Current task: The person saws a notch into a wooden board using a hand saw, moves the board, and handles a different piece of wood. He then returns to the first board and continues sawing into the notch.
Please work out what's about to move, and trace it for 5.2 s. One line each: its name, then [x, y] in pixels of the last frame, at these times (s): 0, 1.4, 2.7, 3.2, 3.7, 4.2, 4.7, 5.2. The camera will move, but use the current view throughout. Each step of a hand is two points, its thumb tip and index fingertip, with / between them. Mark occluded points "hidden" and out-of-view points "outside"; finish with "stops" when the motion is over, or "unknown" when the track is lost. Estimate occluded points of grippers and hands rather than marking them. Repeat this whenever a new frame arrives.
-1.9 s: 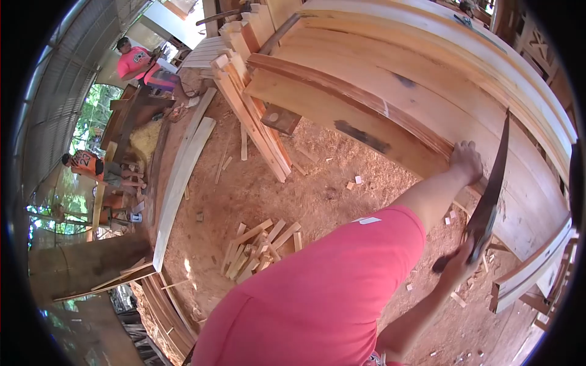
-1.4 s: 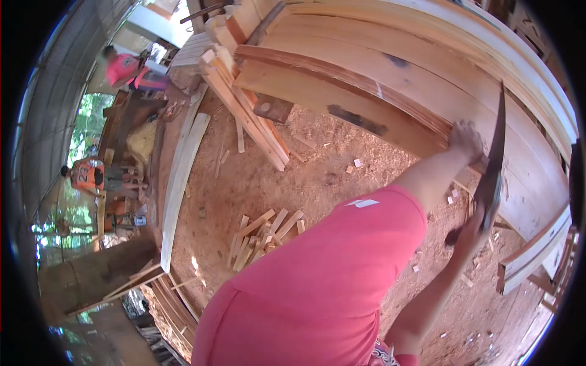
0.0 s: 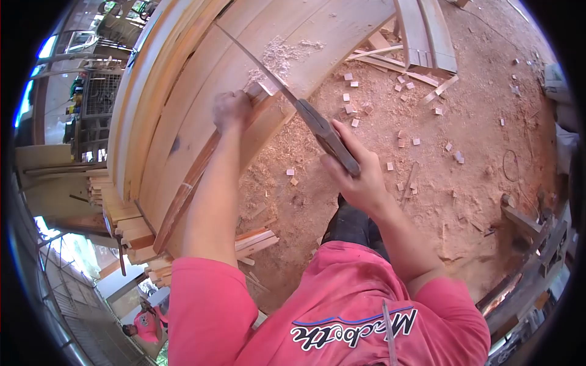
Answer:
hand saw: [288, 95] [249, 61] [240, 61] [264, 88] [270, 63] [271, 98] [247, 74] [330, 55]
long wooden board with a notched end: [200, 165] [201, 161] [202, 148] [205, 155] [196, 164] [197, 170] [199, 173] [201, 161]
left hand: [239, 93]/[235, 97] [245, 99]/[236, 103] [241, 100]/[245, 112] [240, 103]/[242, 114] [239, 98]/[242, 107] [233, 104]/[237, 113] [243, 108]/[241, 114] [305, 120]/[296, 107]
right hand: [327, 159]/[338, 122] [284, 117]/[285, 85] [282, 126]/[276, 88] [317, 168]/[313, 125] [308, 132]/[309, 98] [325, 174]/[322, 130] [291, 131]/[294, 98] [367, 148]/[377, 108]

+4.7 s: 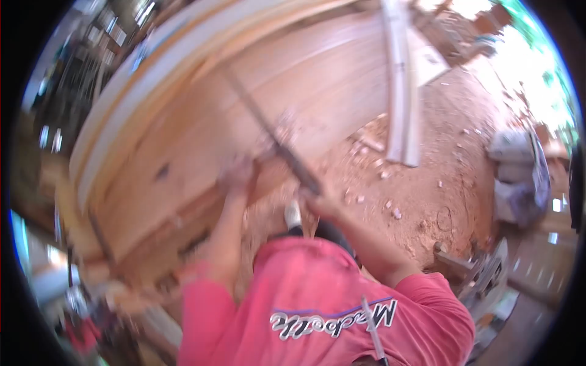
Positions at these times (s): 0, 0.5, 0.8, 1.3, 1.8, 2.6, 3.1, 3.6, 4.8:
hand saw: [270, 134] [347, 147] [340, 145] [327, 141] [308, 141] [341, 132] [335, 154] [305, 160] [314, 180]
long wooden board with a notched end: [194, 207] [207, 198] [223, 195] [199, 216] [193, 214] [197, 200] [196, 209] [187, 211] [187, 206]
left hand: [251, 158]/[243, 162] [307, 184]/[299, 172] [242, 181]/[229, 170] [203, 206]/[189, 197] [213, 212]/[203, 204] [320, 168]/[308, 157] [275, 176]/[269, 164] [273, 169]/[267, 165] [268, 132]/[254, 143]
right hand: [298, 192]/[302, 165] [355, 214]/[365, 189] [344, 209]/[354, 187] [341, 205]/[347, 187] [340, 207]/[341, 191] [358, 205]/[359, 193] [366, 214]/[361, 206] [340, 234]/[346, 207] [345, 241]/[352, 212]

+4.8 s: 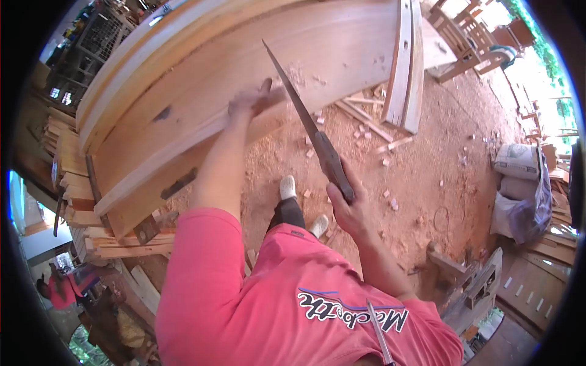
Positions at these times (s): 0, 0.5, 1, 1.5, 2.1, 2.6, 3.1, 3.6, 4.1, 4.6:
hand saw: [305, 117] [306, 135] [306, 133] [297, 116] [293, 104] [286, 92] [296, 111] [287, 95] [289, 99] [327, 154]
left hand: [269, 80]/[255, 94] [278, 84]/[256, 91] [276, 83]/[255, 91] [279, 84]/[257, 96] [264, 82]/[256, 92] [262, 86]/[257, 93] stops
right hand: [331, 187]/[343, 158] [329, 205]/[338, 174] [329, 192]/[339, 162] [322, 176]/[329, 148] [319, 164]/[323, 137] [312, 147]/[319, 123] [324, 165]/[333, 140] [314, 139]/[321, 115] [315, 151]/[322, 126] [356, 220]/[363, 193]

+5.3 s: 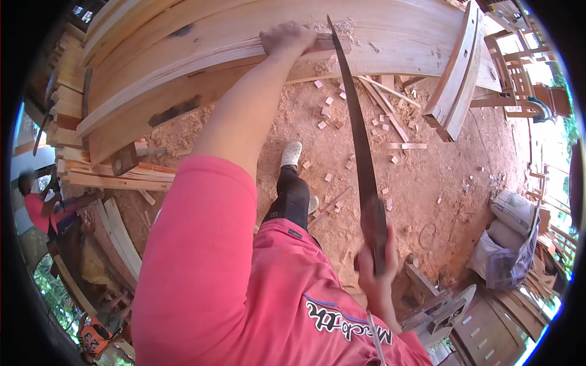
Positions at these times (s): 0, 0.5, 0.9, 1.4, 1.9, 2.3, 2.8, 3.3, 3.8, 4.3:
hand saw: [362, 146] [353, 81] [346, 55] [362, 128] [365, 164] [347, 55] [339, 30] [358, 91] [371, 192] [376, 100]
long wooden board with a notched end: [197, 62] [194, 61] [193, 64] [192, 62] [196, 62] [197, 60] [198, 61] [199, 62] [215, 57] [205, 59]
left hand: [304, 26]/[294, 33] [304, 25]/[294, 30] [306, 28]/[297, 31] [304, 26]/[296, 33] [303, 27]/[296, 35] [304, 28]/[296, 33] [305, 28]/[298, 34] [304, 27]/[289, 30] [298, 27]/[281, 30] [298, 28]/[280, 31]
right hand: [366, 242]/[386, 214] [365, 156]/[382, 129] [363, 119]/[377, 94] [372, 213]/[390, 181] [371, 259]/[391, 231] [359, 121]/[374, 94] [355, 95]/[369, 72] [369, 163]/[384, 132] [373, 246]/[391, 216] [369, 171]/[393, 143]

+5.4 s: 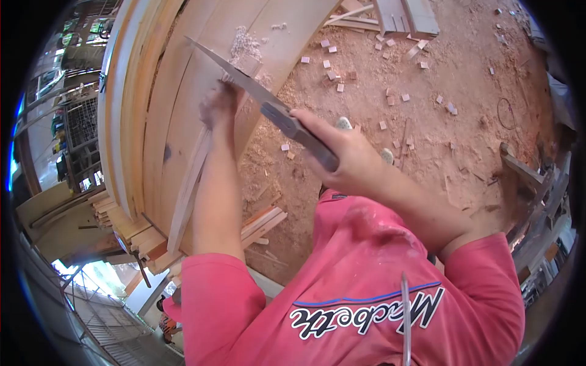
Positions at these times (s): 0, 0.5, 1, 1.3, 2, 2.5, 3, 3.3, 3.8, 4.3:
hand saw: [256, 91] [324, 88] [277, 76] [283, 78] [273, 66] outside outside stops
long wooden board with a notched end: [194, 167] [195, 163] [206, 170] [204, 174] [206, 175] [217, 176] [212, 179] [217, 173] [222, 161] [215, 218]
left hand: [225, 87]/[219, 95] [216, 83]/[216, 96] [221, 86]/[224, 97] [222, 86]/[225, 98] [224, 85]/[227, 96] [259, 88]/[255, 98] [234, 171]/[234, 176] [220, 193]/[228, 190] [213, 202]/[216, 199] [196, 277]/[196, 266]
right hand: [321, 162]/[309, 117] [379, 162]/[383, 123] [359, 123]/[347, 124] [381, 119]/[365, 123] [355, 95]/[344, 105] outside [281, 79]/[292, 96] [292, 88]/[295, 91] [358, 74]/[358, 59] [230, 79]/[227, 51]

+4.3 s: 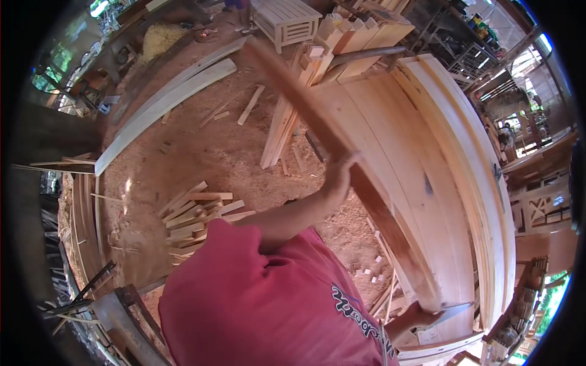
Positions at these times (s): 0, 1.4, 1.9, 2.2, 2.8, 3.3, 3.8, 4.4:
long wooden board with a notched end: [348, 160] [284, 99] [306, 84] [284, 101] [284, 101] hidden hidden hidden
left hand: [357, 152]/[359, 151] [264, 96]/[280, 93] [295, 74]/[294, 63] [286, 59]/[295, 65] [277, 92]/[276, 94] [341, 221]/[336, 219] [379, 322]/[372, 317] [397, 342]/[393, 338]
right hand: [438, 306]/[444, 303] [273, 63]/[276, 59] [298, 119]/[297, 115] [333, 181]/[335, 175] [305, 281]/[301, 281] [307, 317]/[303, 314] [286, 332]/[284, 328] outside

